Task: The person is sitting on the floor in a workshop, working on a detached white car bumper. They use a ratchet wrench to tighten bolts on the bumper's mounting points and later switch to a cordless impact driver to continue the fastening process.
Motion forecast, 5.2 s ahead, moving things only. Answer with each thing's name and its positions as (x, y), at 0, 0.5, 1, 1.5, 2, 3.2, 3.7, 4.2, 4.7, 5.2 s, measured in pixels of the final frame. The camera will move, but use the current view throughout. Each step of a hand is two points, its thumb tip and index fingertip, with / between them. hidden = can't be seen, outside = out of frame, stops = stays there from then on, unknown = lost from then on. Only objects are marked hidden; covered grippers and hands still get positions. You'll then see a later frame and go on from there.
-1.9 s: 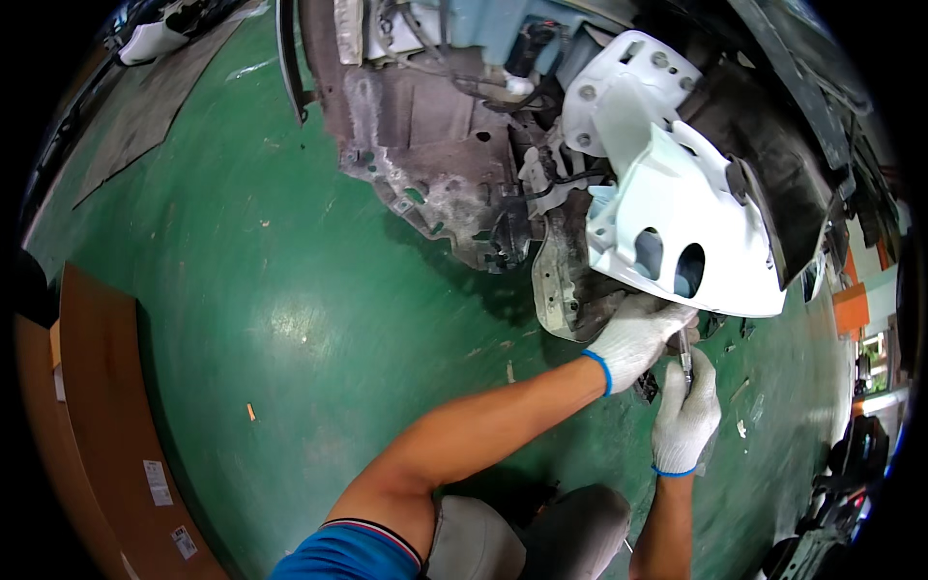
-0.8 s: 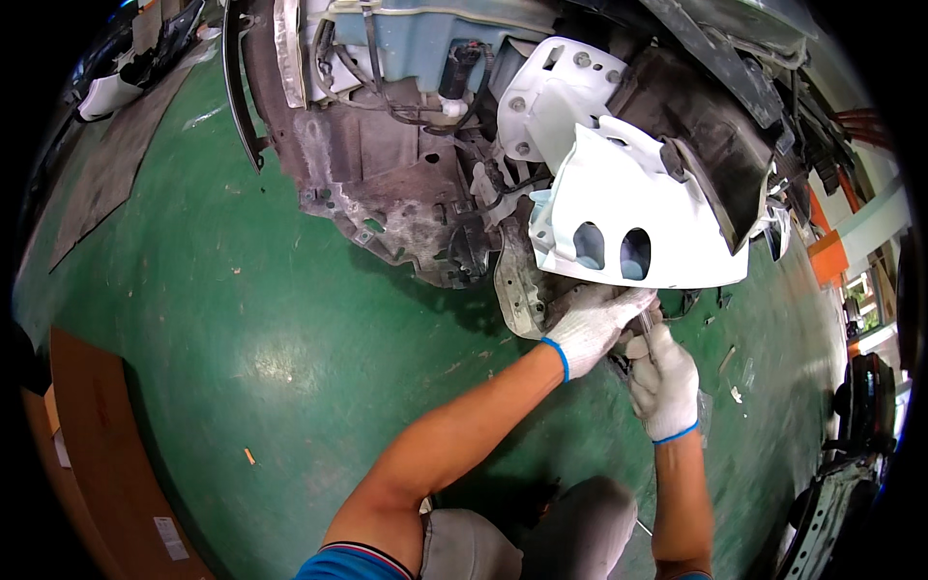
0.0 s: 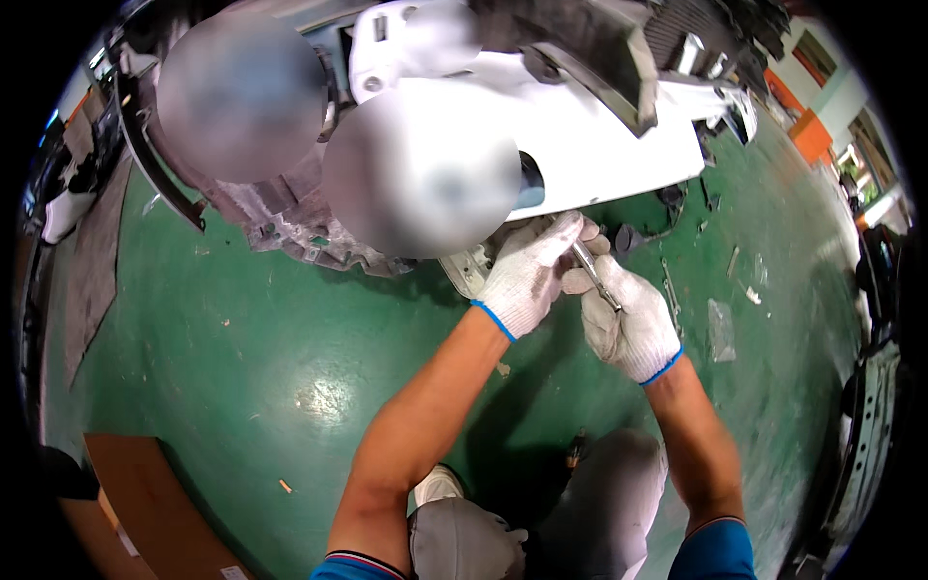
long chrome socket wrench: (592, 273) (544, 361) (666, 424) (672, 462) (702, 433) (805, 204) (789, 188) (750, 110) (735, 76) (731, 72)
left hand: (571, 216)/(583, 221) (608, 413)/(605, 396) (641, 359)/(657, 346) (655, 361)/(658, 356) (703, 292)/(698, 292) (744, 200)/(738, 214) (752, 173)/(749, 190) (746, 147)/(733, 168) (736, 131)/(741, 156) (739, 129)/(732, 140)
right hand: (614, 256)/(575, 283) (598, 416)/(601, 415) (650, 466)/(642, 477) (658, 495)/(650, 504) (688, 468)/(682, 478) (804, 206)/(797, 211) (794, 190)/(787, 193) (753, 116)/(748, 125) (731, 87)/(726, 93) (730, 83)/(725, 91)

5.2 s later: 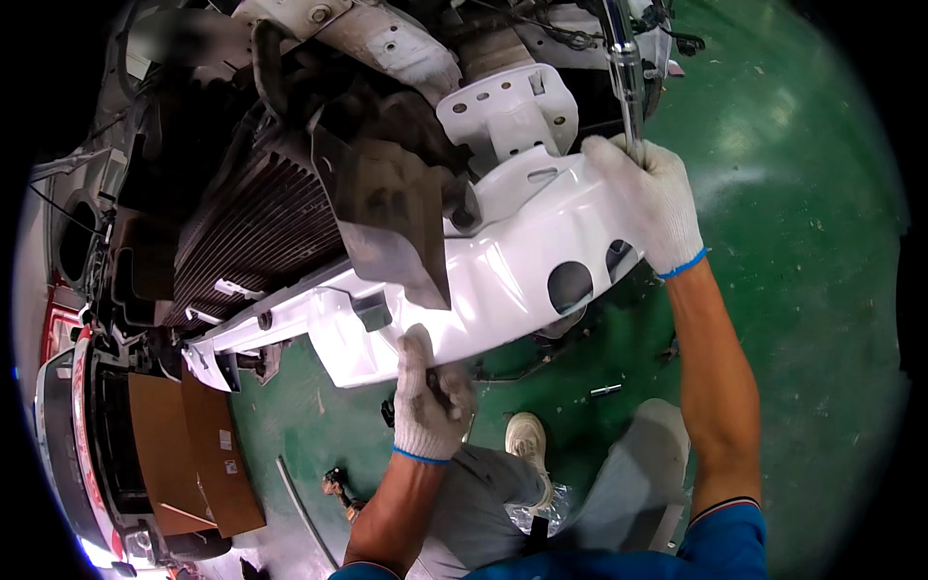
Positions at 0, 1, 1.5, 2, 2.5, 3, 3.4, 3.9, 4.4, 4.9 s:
long chrome socket wrench: (628, 90) (684, 327) (696, 377) (702, 398) (711, 371) (737, 341) (690, 406) (684, 424) (678, 411) (675, 374)
small metal bolt: hidden (532, 414) hidden hidden hidden hidden (656, 335) (647, 352) (630, 313) (612, 249)
left hand: (401, 342)/(433, 348) (525, 373)/(547, 373) (590, 396)/(592, 390) (587, 412)/(587, 407) (593, 408)/(591, 403) (626, 377)/(620, 365) (640, 328)/(654, 307) (641, 343)/(651, 326) (618, 307)/(633, 296) (628, 285)/(640, 279)
right hand: (592, 141)/(591, 165) (684, 383)/(683, 387) (691, 425)/(692, 431) (698, 441)/(696, 441) (703, 439)/(700, 430) (722, 441)/(717, 415) (714, 494)/(711, 466) (709, 500)/(695, 483) (705, 502)/(696, 460) (703, 501)/(708, 430)

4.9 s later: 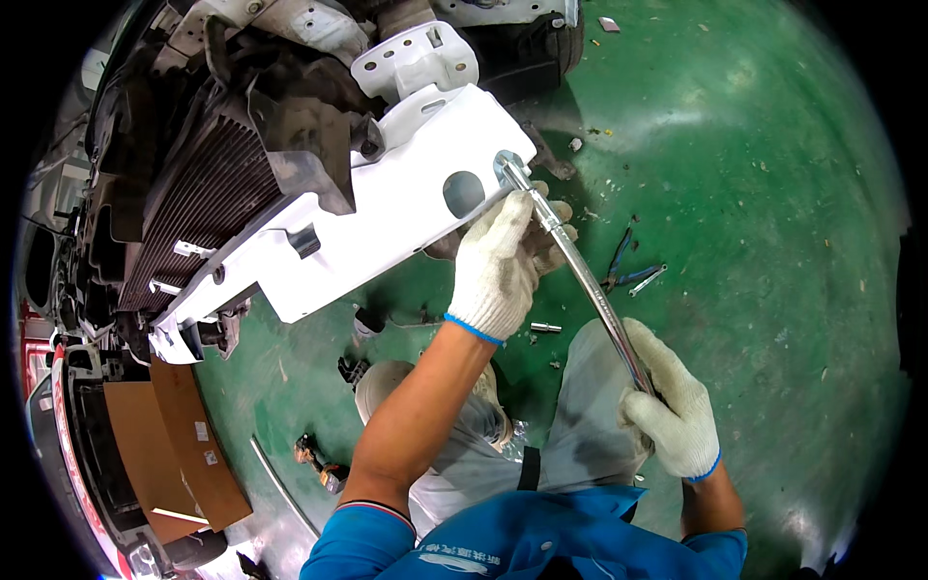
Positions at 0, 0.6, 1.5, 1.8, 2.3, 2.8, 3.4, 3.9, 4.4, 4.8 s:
long chrome socket wrench: (581, 271) (564, 273) (541, 262) (535, 255) (521, 224) (518, 211) (515, 197) (524, 198) (513, 196) (529, 198)
left hand: (520, 191)/(540, 191) (512, 190)/(542, 195) (500, 185)/(535, 188) (512, 194)/(537, 192) (521, 196)/(533, 199) (506, 194)/(535, 195) (442, 177)/(478, 157) (482, 151)/(502, 142) (503, 159)/(508, 149) (531, 165)/(521, 142)
right hand: (637, 400)/(632, 330) (592, 408)/(599, 312) (544, 374)/(566, 272) (538, 351)/(558, 253) (527, 302)/(541, 228) (522, 264)/(533, 199) (518, 245)/(532, 207) (530, 238)/(545, 201) (517, 245)/(534, 215) (528, 242)/(533, 232)

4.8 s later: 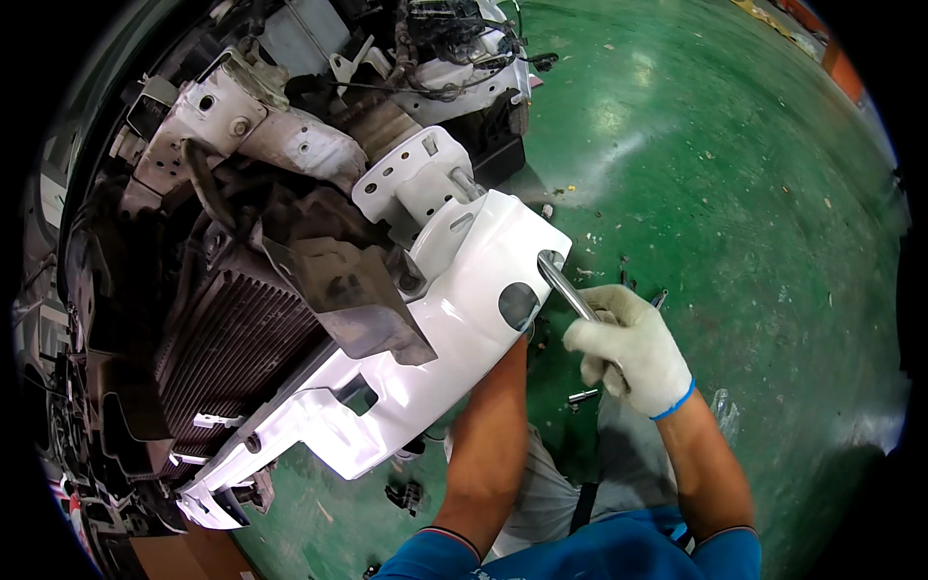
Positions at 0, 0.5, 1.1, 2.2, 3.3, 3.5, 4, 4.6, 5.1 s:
left hand: (530, 249)/(513, 229) (469, 249)/(496, 222) (470, 242)/(492, 222) (507, 256)/(492, 237) (522, 259)/(504, 234) (534, 257)/(517, 231) (529, 256)/(512, 229) (520, 249)/(507, 224) (535, 254)/(518, 224)
right hand: (582, 329)/(575, 317) (592, 312)/(576, 304) (586, 317)/(576, 304) (591, 310)/(571, 304) (581, 348)/(588, 282) (580, 336)/(593, 292) (584, 354)/(601, 295) (574, 344)/(592, 316) (584, 347)/(599, 317)

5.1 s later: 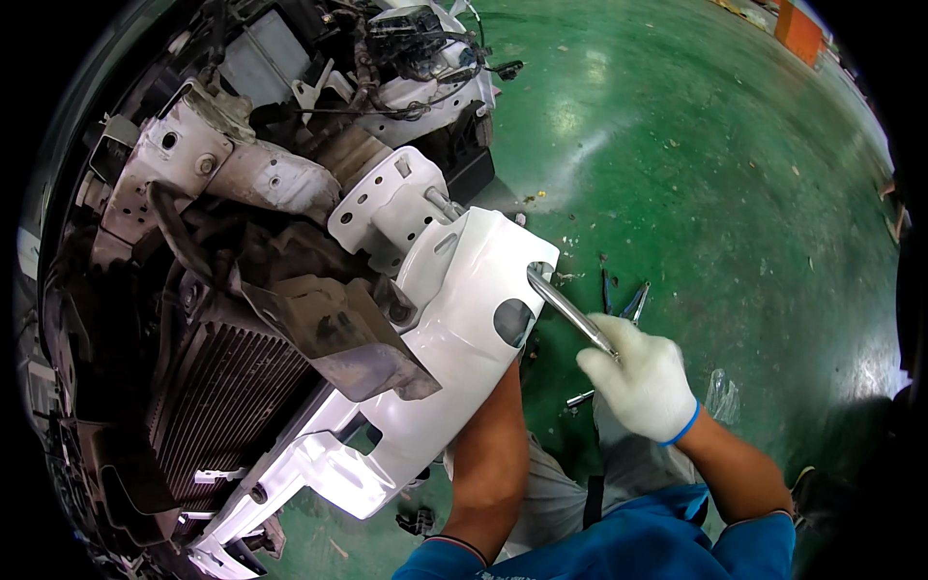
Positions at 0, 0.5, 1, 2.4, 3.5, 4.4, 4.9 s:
long chrome socket wrench: (566, 307) (565, 307) (567, 307) (562, 308) (561, 323) (638, 345) (729, 309)
left hand: (520, 265)/(499, 238) (517, 270)/(496, 244) (516, 271)/(493, 246) (503, 275)/(480, 255) (497, 266)/(487, 265) (515, 322)/(521, 310) (569, 369)/(566, 368)
right hand: (586, 353)/(595, 321) (578, 356)/(587, 313) (584, 359)/(582, 331) (585, 349)/(588, 313) (595, 370)/(574, 346) (687, 412)/(661, 428) (756, 398)/(745, 392)

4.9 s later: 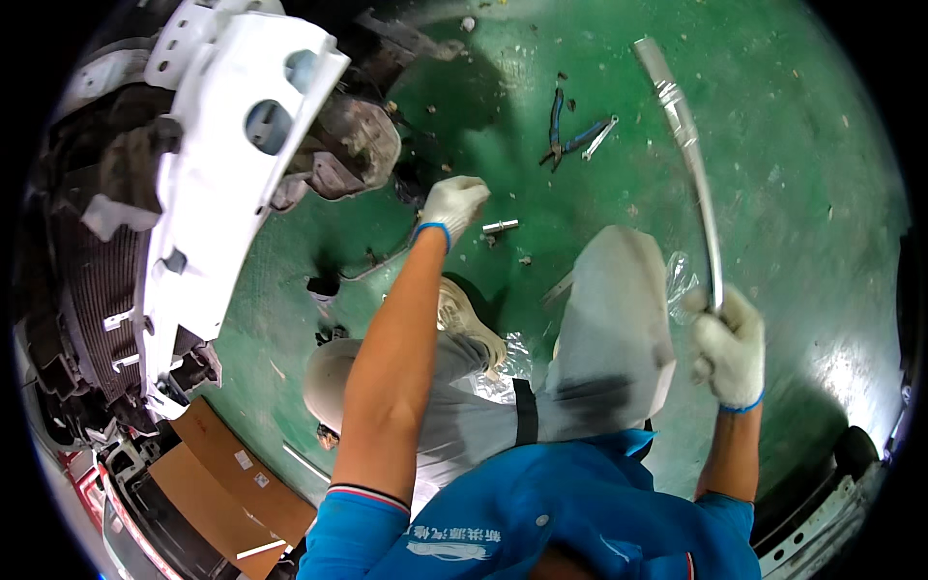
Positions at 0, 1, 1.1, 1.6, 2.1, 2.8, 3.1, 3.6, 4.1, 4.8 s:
long chrome socket wrench: (699, 177) (589, 154) (575, 175) (537, 216) (530, 241) (490, 230) (494, 204) (438, 200) (384, 180) (332, 148)
small metal bolt: hidden hidden hidden (362, 193) (372, 215) (352, 181) (343, 161) (332, 139) (330, 116) (309, 92)
left hand: (484, 191)/(485, 190) (503, 175)/(506, 147) (407, 163)/(399, 128) (358, 216)/(355, 195) (375, 226)/(372, 192) (335, 187)/(356, 153) (337, 172)/(355, 152) (325, 153)/(340, 135) (320, 136)/(328, 118) (314, 149)/(318, 126)
right hand: (700, 323)/(690, 304) (678, 276)/(663, 251) (672, 286)/(662, 259) (650, 294)/(646, 270) (633, 303)/(642, 293) (610, 305)/(605, 285) (626, 265)/(583, 230) (513, 252)/(486, 220) (441, 231)/(421, 195) (369, 190)/(354, 160)

